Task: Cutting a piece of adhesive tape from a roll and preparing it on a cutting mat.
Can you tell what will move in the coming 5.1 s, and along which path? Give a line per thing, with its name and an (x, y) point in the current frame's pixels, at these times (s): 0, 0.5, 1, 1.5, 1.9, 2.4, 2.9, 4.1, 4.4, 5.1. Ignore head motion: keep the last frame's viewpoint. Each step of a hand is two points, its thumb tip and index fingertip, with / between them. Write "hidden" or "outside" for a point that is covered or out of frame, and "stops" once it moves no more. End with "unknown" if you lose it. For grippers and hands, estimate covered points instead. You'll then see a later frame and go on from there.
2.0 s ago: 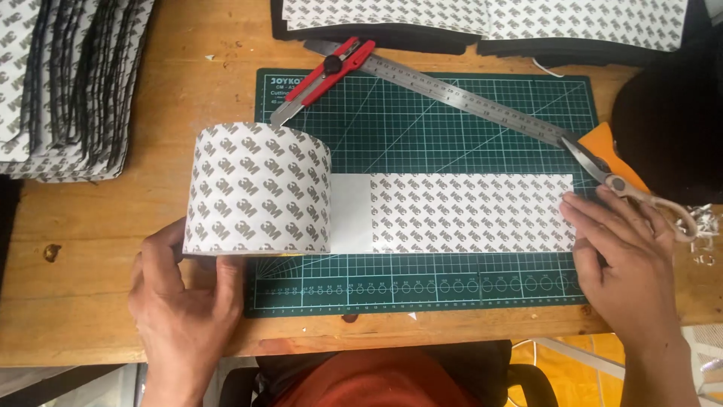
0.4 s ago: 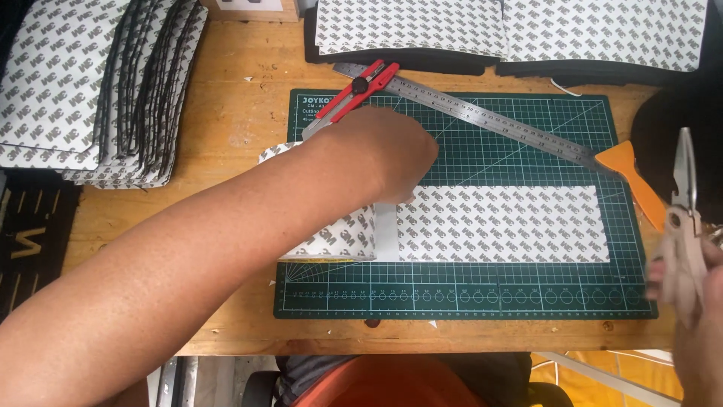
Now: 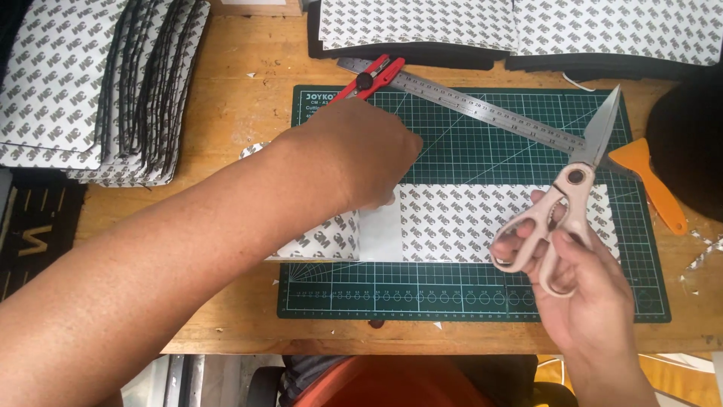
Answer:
wide roll of 3M tape: (311, 226) (273, 219) (245, 215) stops
beige-handled scissors: (574, 181) (580, 187) (576, 186) (560, 225) (520, 335) (475, 361) (430, 344) (398, 280) (392, 272) (387, 266)
rectangular 3M-patterned tape piece: (506, 224) (506, 224) (506, 224) (491, 227) (497, 223) (496, 208) (490, 201) (479, 194) stops
left hand: (384, 195)/(391, 164) (356, 175)/(365, 161) (412, 177)/(383, 182) (381, 165)/(357, 182) (415, 196)/(377, 188) (412, 164)/(385, 176) (398, 154)/(381, 165) (391, 146)/(371, 158) (388, 144)/(370, 156) (391, 143)/(377, 160)
right hand: (557, 238)/(534, 208) (553, 237)/(544, 205) (545, 235)/(541, 200) (538, 285)/(522, 236) (563, 377)/(499, 328) (481, 357)/(453, 367) (433, 353)/(409, 363) (422, 338)/(391, 294) (415, 327)/(387, 289) (410, 317)/(379, 284)

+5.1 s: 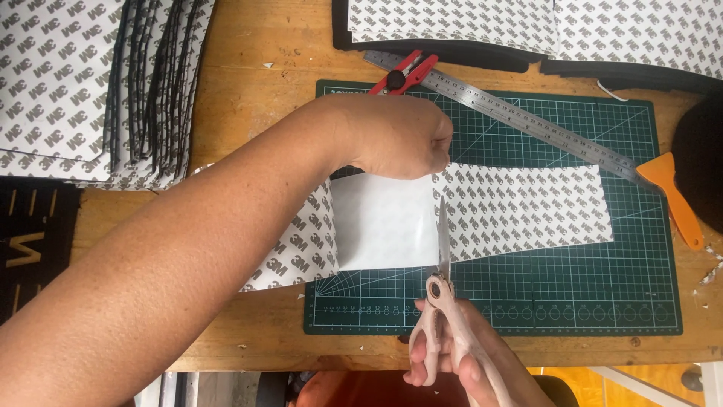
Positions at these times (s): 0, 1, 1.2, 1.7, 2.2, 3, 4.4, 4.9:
right hand: (469, 350)/(416, 301) (475, 350)/(418, 296) (473, 345)/(419, 304) (475, 343)/(420, 307) (472, 340)/(419, 312) (471, 340)/(423, 312) (461, 339)/(426, 313) (459, 338)/(429, 311)

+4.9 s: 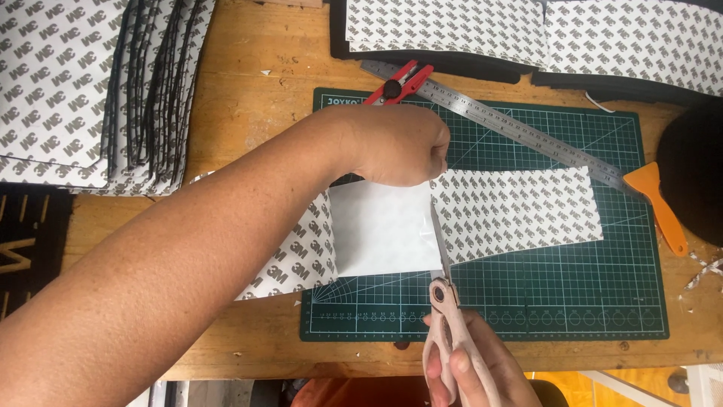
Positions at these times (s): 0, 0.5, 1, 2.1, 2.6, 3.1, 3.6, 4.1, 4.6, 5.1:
beige-handled scissors: (442, 295) (443, 294) (443, 296) (448, 305) (447, 273) (448, 265) (446, 257) (444, 250) stops
left hand: (434, 161)/(421, 182) (437, 162)/(421, 182) (439, 163)/(422, 182) (437, 161)/(421, 179) (444, 159)/(421, 175) (447, 154)/(410, 161) (459, 157)/(423, 176) (451, 157)/(421, 172) stops
right hand: (454, 348)/(424, 321) (453, 349)/(425, 320) (454, 349)/(426, 319) (466, 358)/(426, 319) (463, 317)/(423, 290) (457, 306)/(420, 281) (450, 298)/(419, 288) (450, 295)/(424, 293) stops

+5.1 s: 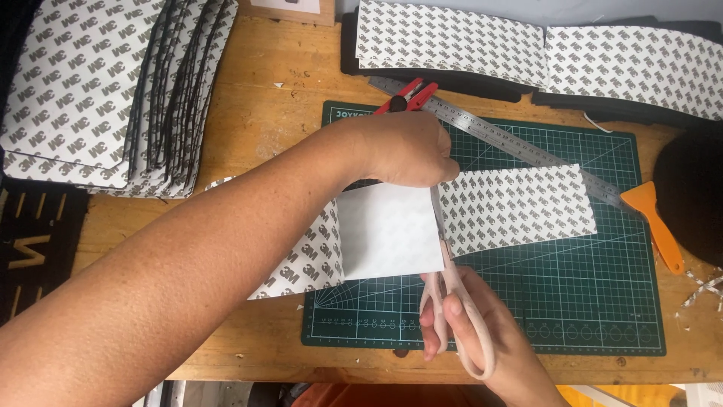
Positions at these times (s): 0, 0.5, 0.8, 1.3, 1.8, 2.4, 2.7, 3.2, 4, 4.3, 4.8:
beige-handled scissors: (445, 254) (445, 253) (446, 253) (446, 253) (446, 252) (446, 250) (447, 258) (574, 270) (638, 230) stops
rectangular 3M-patterned tape piece: (516, 209) (517, 207) (518, 206) (517, 206) (517, 205) (520, 202) (523, 199) (521, 197) (521, 194) (508, 194) (507, 195)
left hand: (454, 167)/(424, 179) (453, 167)/(426, 180) (452, 166)/(423, 175) (450, 165)/(423, 176) (448, 167)/(421, 175) (453, 166)/(425, 174) (452, 159)/(430, 168) (456, 150)/(444, 168) (468, 143)/(439, 168) (489, 111)/(423, 151) (566, 79)/(480, 107)
right hand: (446, 296)/(424, 297) (445, 295)/(423, 294) (444, 293)/(422, 296) (442, 292)/(421, 292) (441, 293)/(425, 292) (443, 297)/(431, 298) (446, 308)/(437, 289) (555, 318)/(573, 288) (572, 253)/(584, 209) (527, 257)/(532, 213) (508, 262)/(508, 218)

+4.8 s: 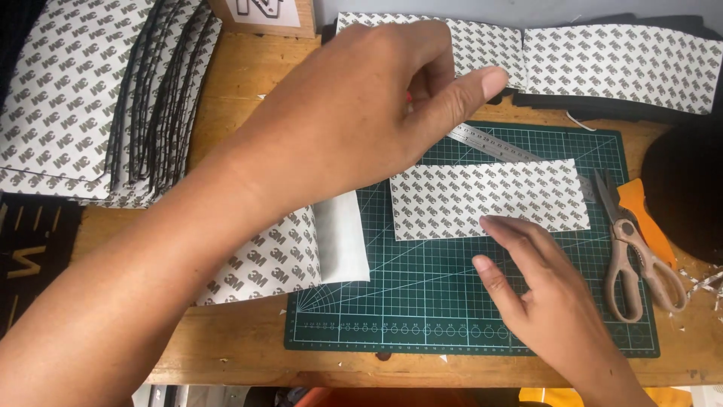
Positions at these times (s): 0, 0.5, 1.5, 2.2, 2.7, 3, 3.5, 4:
wide roll of 3M tape: (254, 243) (254, 243) (245, 240) (239, 243) (222, 245) (208, 252) (187, 260) (192, 263)
left hand: (493, 86)/(425, 116) (165, 238)/(160, 158) (233, 320)/(186, 200) (206, 318)/(171, 193) (212, 320)/(157, 218) (165, 313)/(131, 209) (113, 340)/(120, 264) (92, 322)/(106, 259)
right hand: (481, 266)/(482, 222) (480, 259)/(466, 237) (357, 225)/(363, 231) (410, 243)/(412, 250) (418, 250)/(418, 258) (439, 266)/(438, 271) (468, 278)/(464, 286) (508, 273)/(504, 287)

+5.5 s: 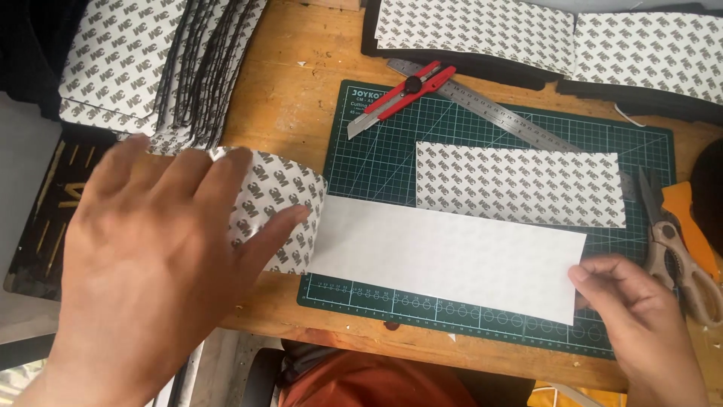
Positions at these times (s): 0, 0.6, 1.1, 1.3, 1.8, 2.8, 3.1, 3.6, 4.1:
wide roll of 3M tape: (260, 209) (245, 214) (246, 218) (243, 216) (255, 214) (249, 213) (245, 211) stops
rectangular 3M-patterned tape piece: (520, 184) (517, 190) (516, 176) (505, 171) stops
left hand: (304, 211)/(232, 173) (405, 197)/(415, 190) (410, 168)/(442, 128) (351, 224)/(356, 146) (236, 263)/(180, 198) (232, 239)/(203, 211) (223, 238)/(196, 204) (226, 241)/(198, 211) (210, 248)/(199, 237)
right hand: (575, 272)/(570, 273) (571, 273)/(568, 277) (573, 271)/(571, 270) (571, 266)/(573, 272) (570, 264)/(569, 270) (589, 268)/(593, 271) (606, 265)/(609, 267) (597, 268)/(601, 273) (589, 274)/(599, 276)

